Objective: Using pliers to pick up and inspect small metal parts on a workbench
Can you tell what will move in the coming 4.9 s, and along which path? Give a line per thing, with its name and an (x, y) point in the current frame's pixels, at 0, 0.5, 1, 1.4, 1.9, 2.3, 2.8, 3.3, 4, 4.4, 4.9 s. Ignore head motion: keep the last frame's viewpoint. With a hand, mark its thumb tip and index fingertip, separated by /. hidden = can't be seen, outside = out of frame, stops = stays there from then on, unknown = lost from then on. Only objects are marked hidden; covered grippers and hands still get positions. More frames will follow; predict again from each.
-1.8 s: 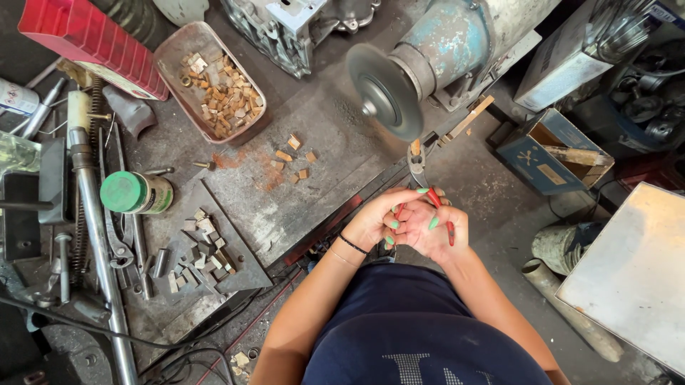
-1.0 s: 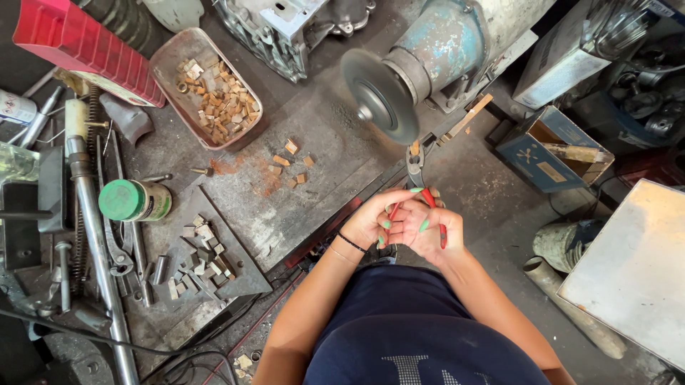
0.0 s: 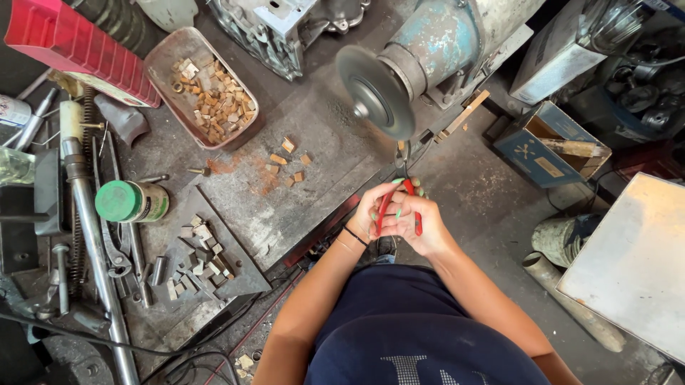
red-handled pliers: (404, 181) (412, 210) (441, 215) (429, 206) (424, 191) (413, 184) (404, 176) (404, 173) (399, 187) (399, 183) (396, 193)
small rusty metal block: (402, 145) (407, 172) (447, 180) (433, 169) (437, 173) (425, 142) (411, 138) (412, 135) (408, 143) (409, 140) (401, 149)
left hand: (418, 175)/(420, 194) (417, 222)/(437, 221) (453, 217)/(433, 232) (434, 203)/(419, 217) (426, 198)/(417, 188) (440, 211)/(405, 187) (418, 203)/(406, 183) (413, 195)/(404, 178) (409, 214)/(401, 200) (410, 211)/(401, 193) (413, 227)/(397, 206)
right hand: (398, 212)/(378, 205) (420, 264)/(386, 229) (432, 257)/(410, 232) (437, 238)/(406, 221) (385, 253)/(390, 207) (387, 234)/(390, 213) (387, 220)/(384, 204) (386, 217)/(382, 201) (387, 231)/(383, 207) (385, 228)/(383, 202) (384, 243)/(376, 214)

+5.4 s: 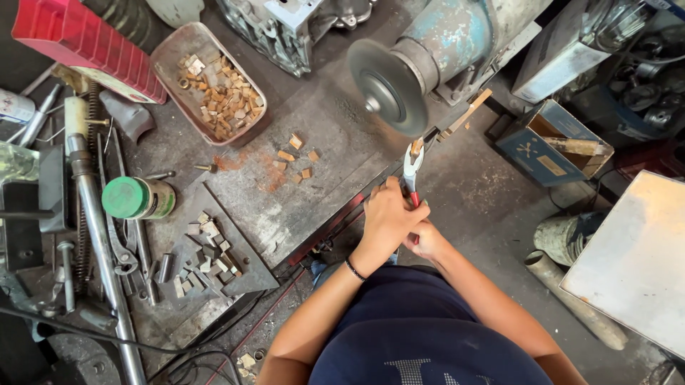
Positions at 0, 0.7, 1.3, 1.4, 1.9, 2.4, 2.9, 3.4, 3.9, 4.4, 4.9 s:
red-handled pliers: (412, 183) (413, 173) (410, 198) (415, 205) (393, 228) (390, 233) (386, 234) (397, 233) (401, 233) (407, 228) (410, 228)
small rusty metal block: (416, 145) (417, 139) (408, 160) (414, 168) (380, 193) (380, 202) (377, 192) (387, 201) (391, 206) (399, 195) (403, 195)
left hand: (425, 206)/(399, 193) (427, 189)/(401, 176) (435, 211)/(407, 203) (435, 227)/(411, 197) (387, 223)/(379, 177) (371, 197)/(382, 187) (370, 188)/(377, 177) (380, 199)/(390, 188) (386, 201)/(396, 191) (406, 213)/(406, 180) (409, 213)/(410, 182)
right hand: (392, 230)/(385, 212) (396, 218)/(388, 205) (403, 243)/(394, 218) (408, 255)/(394, 220) (388, 274)/(368, 245) (391, 264)/(368, 250) (389, 260)/(365, 242) (398, 253)/(376, 244) (401, 253)/(379, 245) (404, 251)/(383, 241) (409, 250)/(388, 240)

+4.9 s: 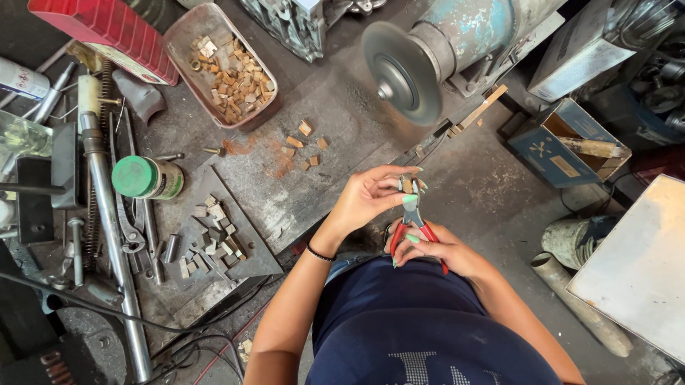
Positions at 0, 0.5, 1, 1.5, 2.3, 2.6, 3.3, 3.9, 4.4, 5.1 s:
red-handled pliers: (413, 218) (421, 216) (428, 217) (437, 179) (409, 164) (406, 167) (406, 164) (413, 160) (412, 154) (411, 154)
small rusty metal block: (408, 184) (415, 175) (429, 181) (454, 142) (435, 127) (435, 127) (434, 123) (426, 128) stops
left hand: (413, 202)/(415, 171) (421, 190)/(427, 162) (425, 174)/(443, 169) (434, 200)/(419, 174) (387, 154)/(402, 163) (379, 164)/(394, 172) (390, 154)/(399, 169) (418, 187)/(385, 167) (406, 163)/(384, 159) (402, 162)/(389, 160)
right hand: (412, 240)/(391, 230) (413, 268)/(388, 230) (430, 271)/(403, 235) (413, 218)/(406, 196) (380, 192)/(385, 176) (379, 197)/(382, 180) (377, 193)/(385, 180) (406, 194)/(383, 167) (400, 196)/(384, 164) (398, 185)/(385, 160)

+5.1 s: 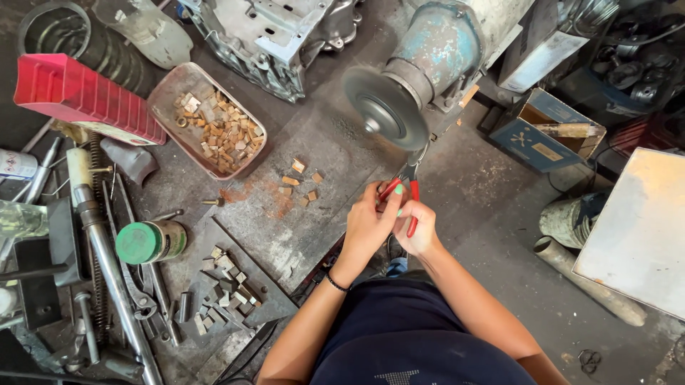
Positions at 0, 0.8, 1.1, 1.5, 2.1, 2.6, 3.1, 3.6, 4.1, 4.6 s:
red-handled pliers: (408, 179) (416, 204) (425, 197) (416, 178) (406, 186) (444, 240) (446, 264) (454, 258) (456, 250) (454, 246)
small rusty metal block: (418, 148) (415, 170) (430, 164) (427, 147) (416, 152) (434, 209) (422, 236) (424, 243) stops
left hand: (402, 190)/(388, 187) (414, 240)/(390, 219) (402, 222)/(391, 208) (390, 197)/(389, 191) (383, 204)/(385, 200) (405, 213)/(422, 196) (421, 247)/(434, 234) (430, 257)/(436, 244) (434, 259)/(433, 243) (426, 254)/(431, 244)
right hand: (400, 209)/(383, 186) (429, 253)/(392, 224) (428, 241)/(395, 207) (405, 217)/(386, 189) (394, 224)/(382, 203) (452, 293)/(418, 260) (466, 298)/(440, 283) (462, 279)/(446, 259) (470, 267)/(454, 231) (473, 266)/(457, 229)

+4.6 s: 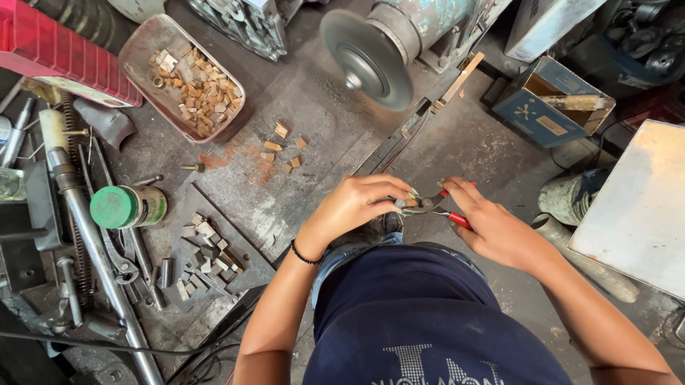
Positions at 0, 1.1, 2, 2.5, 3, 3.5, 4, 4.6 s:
red-handled pliers: (437, 205) (441, 198) (438, 196) (423, 159) (399, 145) (401, 148) (392, 150) (395, 153)
small rusty metal block: (408, 201) (406, 199) (440, 160) (431, 116) (410, 112) (414, 107) (399, 116) (404, 116)
left hand: (404, 210)/(409, 200) (412, 240)/(407, 154) (469, 200)/(465, 212) (447, 158)/(462, 174) (399, 157)/(403, 153) (400, 161)/(402, 162) (396, 162)/(400, 163) (405, 151)/(406, 153)
right hand: (455, 225)/(441, 188) (459, 208)/(457, 170) (433, 238)/(424, 223) (421, 216)/(380, 181) (379, 193)/(373, 172) (378, 198)/(375, 177) (372, 192)/(377, 183) (372, 193)/(373, 189)

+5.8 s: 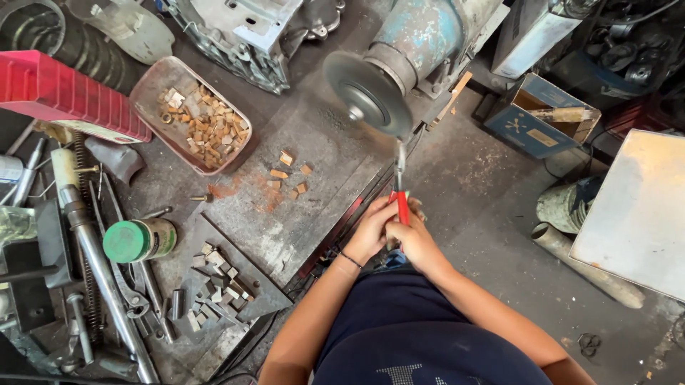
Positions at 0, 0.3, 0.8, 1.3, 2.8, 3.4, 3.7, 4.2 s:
red-handled pliers: (399, 191) (403, 184) (407, 181) (444, 205) (448, 199) (445, 204) (474, 212) (434, 195)
small rusty metal block: (399, 143) (390, 142) (398, 142) (411, 197) (416, 198) (424, 177) (473, 175) (441, 156)
left hand: (414, 193)/(416, 199) (423, 191)/(426, 185) (421, 184)/(430, 182) (401, 188)/(407, 184) (414, 194)/(412, 195) (448, 182)/(463, 199) (498, 194)/(498, 224) (452, 173)/(447, 199)
right hand: (384, 236)/(383, 231) (396, 222)/(410, 207) (398, 213)/(416, 201) (468, 229)/(467, 191) (476, 199)/(459, 178) (441, 243)/(474, 202) (481, 264)/(443, 236) (429, 237)/(396, 225)

